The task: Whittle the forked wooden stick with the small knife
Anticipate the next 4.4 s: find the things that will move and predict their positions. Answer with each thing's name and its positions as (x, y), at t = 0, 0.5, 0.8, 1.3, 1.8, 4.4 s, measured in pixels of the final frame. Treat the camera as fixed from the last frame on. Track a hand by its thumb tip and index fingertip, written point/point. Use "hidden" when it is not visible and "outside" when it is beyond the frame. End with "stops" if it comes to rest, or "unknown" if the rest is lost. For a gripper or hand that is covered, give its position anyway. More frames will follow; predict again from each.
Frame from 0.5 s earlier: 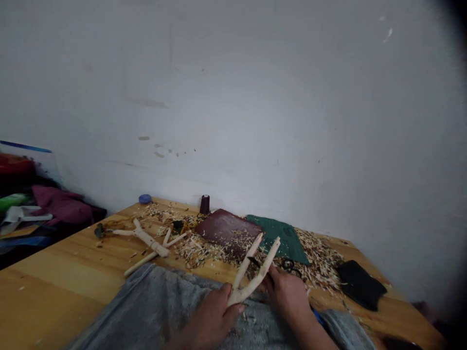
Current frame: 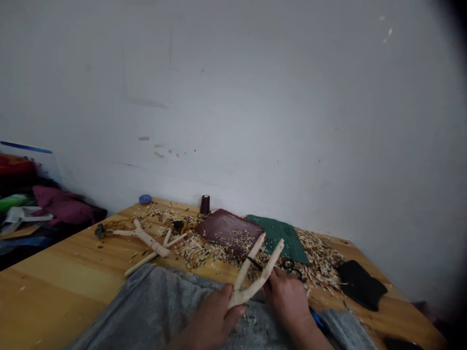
forked wooden stick: (238, 297) (237, 295) (237, 297) (233, 296) (232, 297) (228, 272)
small dark knife: (261, 269) (253, 274) (258, 270) (264, 269) (254, 278) (253, 256)
left hand: (239, 309)/(236, 301) (237, 305)/(235, 294) (240, 308)/(238, 304) (243, 306)/(238, 308) (239, 300)/(242, 311) (232, 270)/(231, 279)
right hand: (269, 279)/(267, 278) (262, 283)/(259, 282) (266, 280)/(263, 279) (264, 272)/(263, 269) (255, 282)/(252, 274) (257, 263)/(257, 262)

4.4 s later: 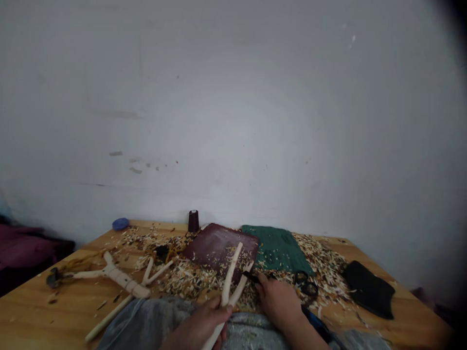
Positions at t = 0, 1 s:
small dark knife: (254, 278) (241, 299)
left hand: (232, 304)/(231, 314) (228, 330)/(225, 337)
right hand: (260, 286)/(259, 284) (245, 304)/(244, 301)

